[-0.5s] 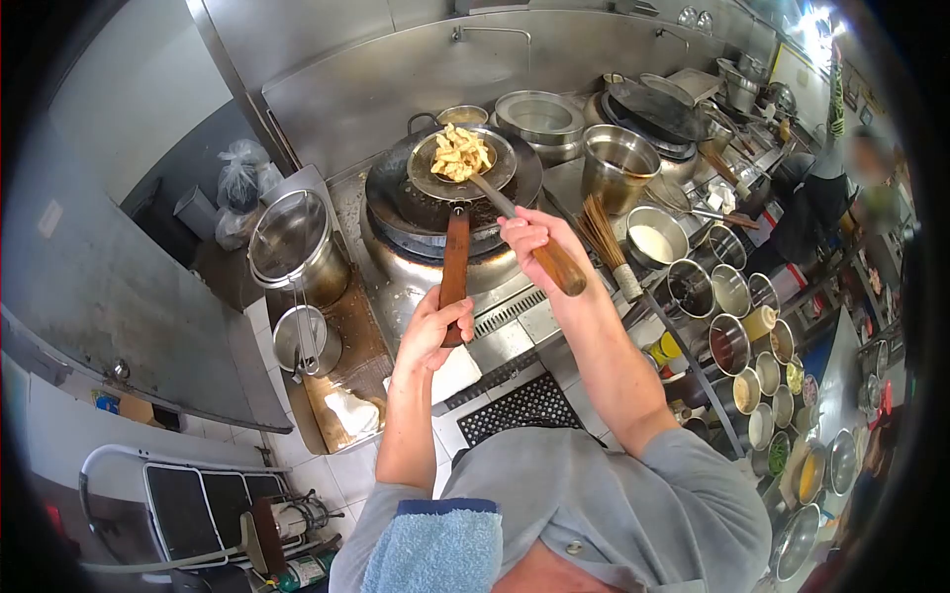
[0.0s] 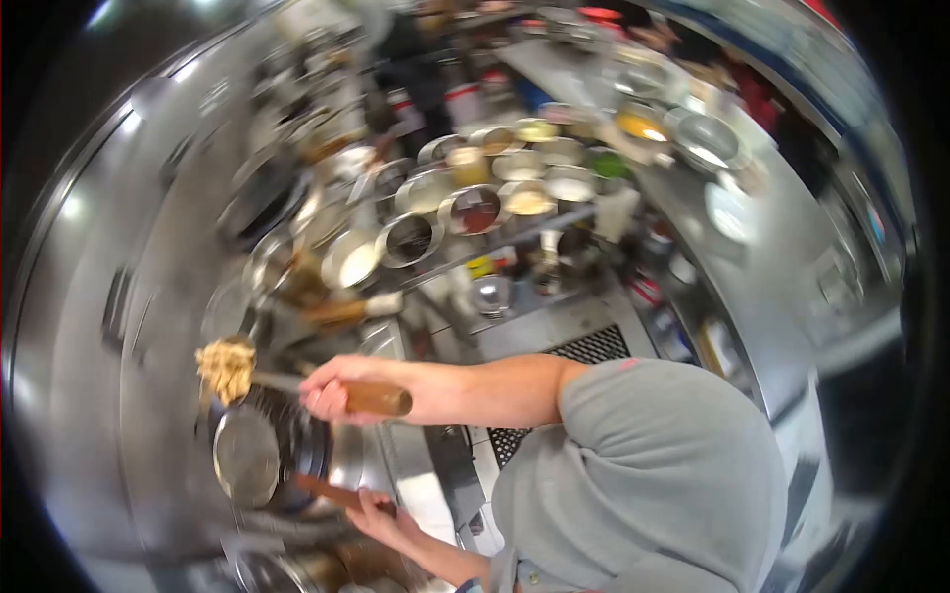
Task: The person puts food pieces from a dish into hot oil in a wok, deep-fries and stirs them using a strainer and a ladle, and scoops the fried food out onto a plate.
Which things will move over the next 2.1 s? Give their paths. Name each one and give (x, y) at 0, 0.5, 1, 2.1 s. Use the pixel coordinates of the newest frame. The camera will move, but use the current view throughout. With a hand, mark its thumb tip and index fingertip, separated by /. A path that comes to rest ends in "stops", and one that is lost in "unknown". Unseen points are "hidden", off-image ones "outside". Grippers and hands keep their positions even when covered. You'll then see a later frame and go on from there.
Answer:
metal ladle with wooden handle: (304, 385) (654, 232) (788, 265) (765, 275)
round strainer with wooden handle: (267, 464) (300, 453) hidden hidden
fried food pieces: (226, 369) (541, 147) (754, 192) (746, 208)
left hand: (362, 489)/(358, 492) (371, 460)/(370, 456) (390, 423)/(386, 417) (369, 411)/(372, 411)
right hand: (307, 379)/(313, 391) (665, 246)/(646, 246) (796, 303)/(788, 293) (755, 329)/(768, 309)

